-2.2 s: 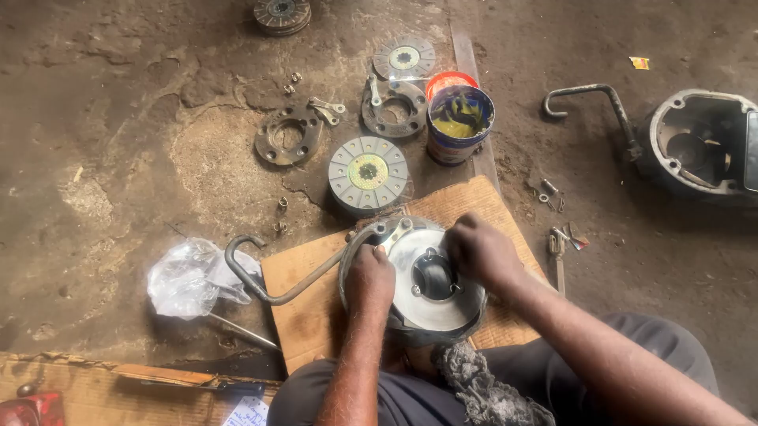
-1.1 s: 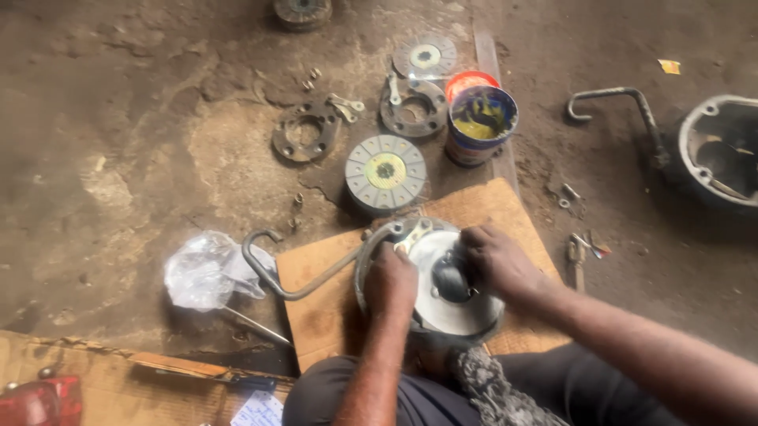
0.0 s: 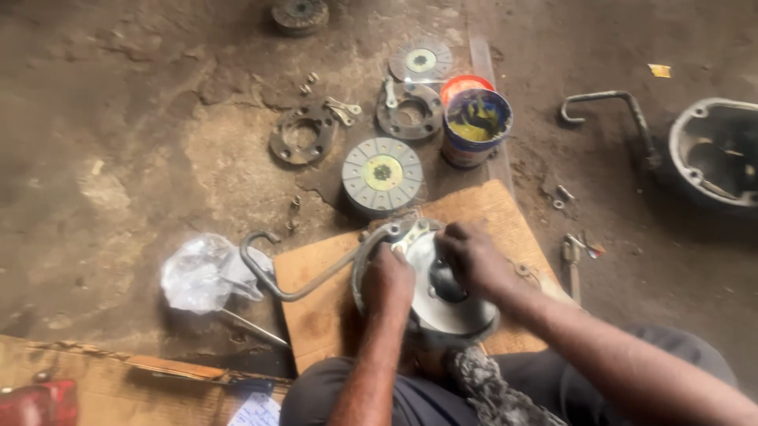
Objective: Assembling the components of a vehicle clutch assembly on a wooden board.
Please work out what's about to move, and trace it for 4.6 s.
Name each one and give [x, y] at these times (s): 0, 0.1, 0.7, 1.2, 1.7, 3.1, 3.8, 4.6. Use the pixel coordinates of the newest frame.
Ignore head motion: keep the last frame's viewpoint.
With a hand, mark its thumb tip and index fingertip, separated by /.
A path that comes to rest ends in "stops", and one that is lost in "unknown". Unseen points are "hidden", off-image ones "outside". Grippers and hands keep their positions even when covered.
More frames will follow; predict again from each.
small dark piece of sandpaper: [442, 245] [419, 252] [414, 263] [420, 296] [425, 294] [423, 273] [441, 239] [424, 248]
left hand: [397, 250]/[392, 252] [395, 249]/[395, 255] [388, 242]/[393, 247] [391, 243]/[389, 251] [383, 243]/[385, 243] [390, 249]/[391, 244] [393, 245]/[394, 248] [388, 250]/[388, 247]
right hand: [440, 258]/[434, 240] [419, 277]/[405, 262] [418, 299]/[393, 266] [426, 325]/[411, 279] [429, 317]/[409, 300] [434, 251]/[431, 240] [442, 249]/[439, 243] [424, 261]/[421, 252]

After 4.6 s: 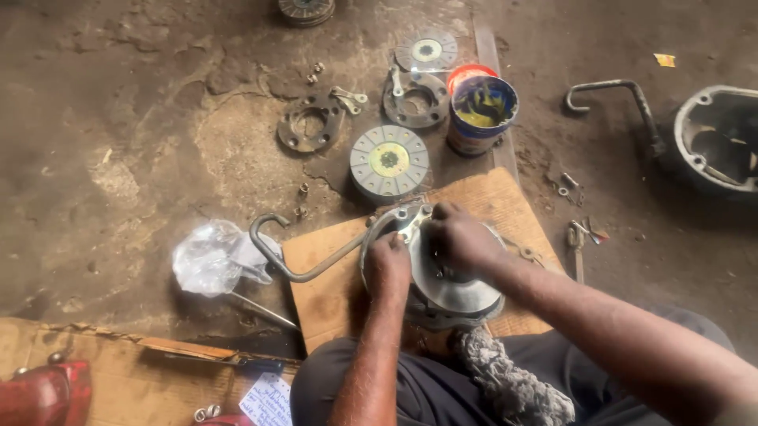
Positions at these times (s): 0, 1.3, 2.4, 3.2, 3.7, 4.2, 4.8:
small dark piece of sandpaper: [434, 234] [441, 240] [448, 227] [437, 233] [484, 280] [477, 256] [496, 290]
left hand: [398, 237]/[397, 234] [398, 230]/[399, 232] [403, 232]/[399, 234] [400, 235]/[394, 246] [393, 228]/[387, 237] stops
right hand: [434, 247]/[431, 238] [451, 239]/[449, 235] [458, 235]/[456, 229] [443, 247]/[430, 235] [482, 278]/[487, 277] [478, 264]/[482, 263] [493, 277]/[487, 267]

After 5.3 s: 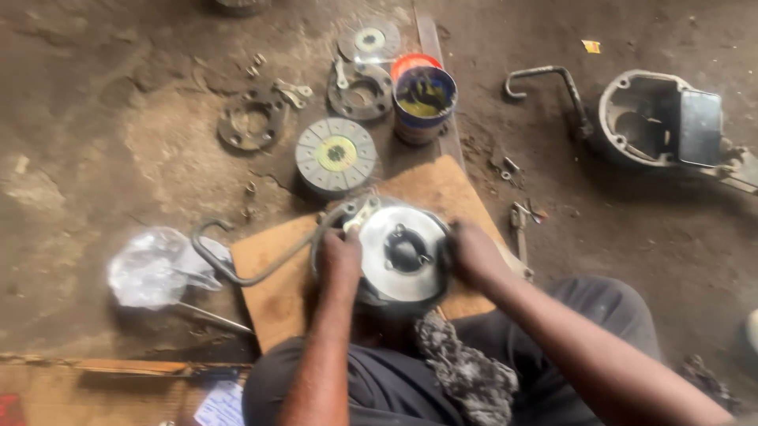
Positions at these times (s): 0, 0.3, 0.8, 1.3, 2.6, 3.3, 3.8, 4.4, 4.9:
small dark piece of sandpaper: [447, 250] [448, 251] [469, 277] [455, 275] [455, 285] [475, 270] [455, 265] [447, 264] [450, 283]
right hand: [450, 251]/[451, 250] [453, 260]/[453, 262] [468, 279]/[459, 279] [464, 284]/[460, 271] [479, 280]/[478, 265] [473, 264]/[475, 227] [448, 260]/[464, 247] [445, 281]/[442, 270] [452, 287]/[443, 289]

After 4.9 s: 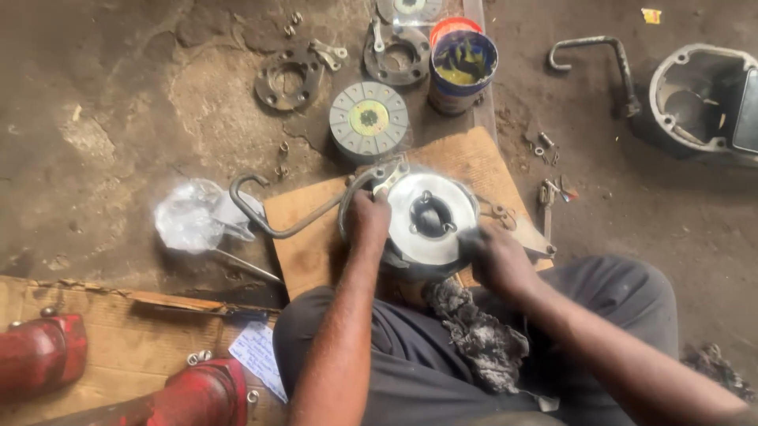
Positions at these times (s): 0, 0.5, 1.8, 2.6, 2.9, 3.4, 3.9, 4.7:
small dark piece of sandpaper: [469, 241] [453, 213] [461, 242] [415, 252] [446, 254] [418, 250] [473, 239] [467, 241]
right hand: [470, 245]/[461, 247] [453, 222]/[458, 213] [460, 256]/[456, 246] [421, 258]/[412, 252] [448, 258]/[438, 257] [425, 253]/[421, 249] [465, 244]/[458, 257] [465, 241]/[467, 244]

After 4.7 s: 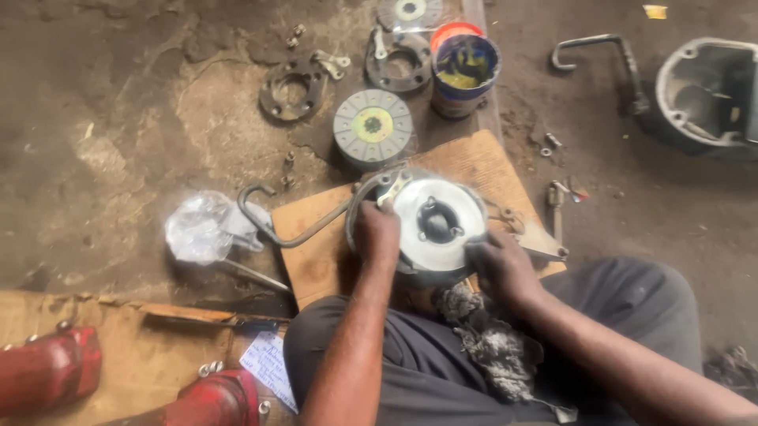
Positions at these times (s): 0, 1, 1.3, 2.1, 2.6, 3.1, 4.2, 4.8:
small dark piece of sandpaper: [475, 248] [468, 225] [417, 223] [413, 247] [414, 240] [426, 218] [446, 204] [442, 208]
right hand: [472, 249]/[474, 252] [470, 228]/[470, 222] [430, 219]/[425, 208] [429, 204]/[426, 188] [426, 245]/[413, 227] [431, 233]/[425, 207] [448, 212]/[445, 207] [445, 217]/[447, 193]

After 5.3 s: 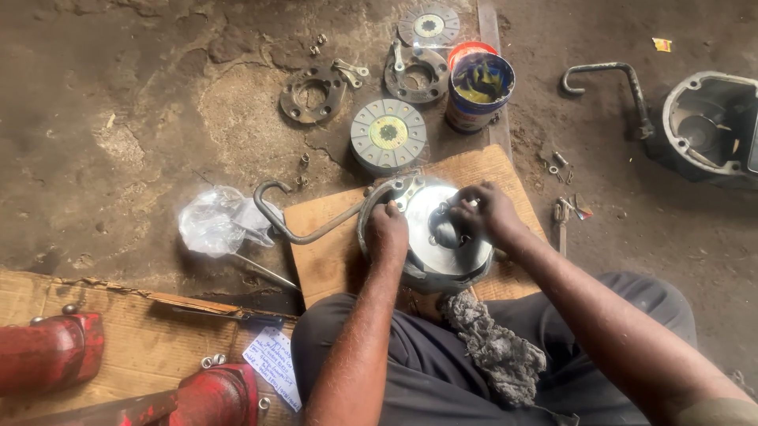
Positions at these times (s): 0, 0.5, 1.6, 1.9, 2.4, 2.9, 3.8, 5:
small dark piece of sandpaper: [463, 214] [461, 203] [452, 209] [445, 207] [445, 213] [450, 211] [423, 217] [494, 245]
right hand: [454, 215]/[460, 203] [459, 195]/[461, 194] [445, 196]/[450, 196] [439, 197]/[443, 197] [441, 199]/[447, 197] [445, 192]/[447, 194] [421, 209]/[426, 202] [485, 247]/[496, 253]

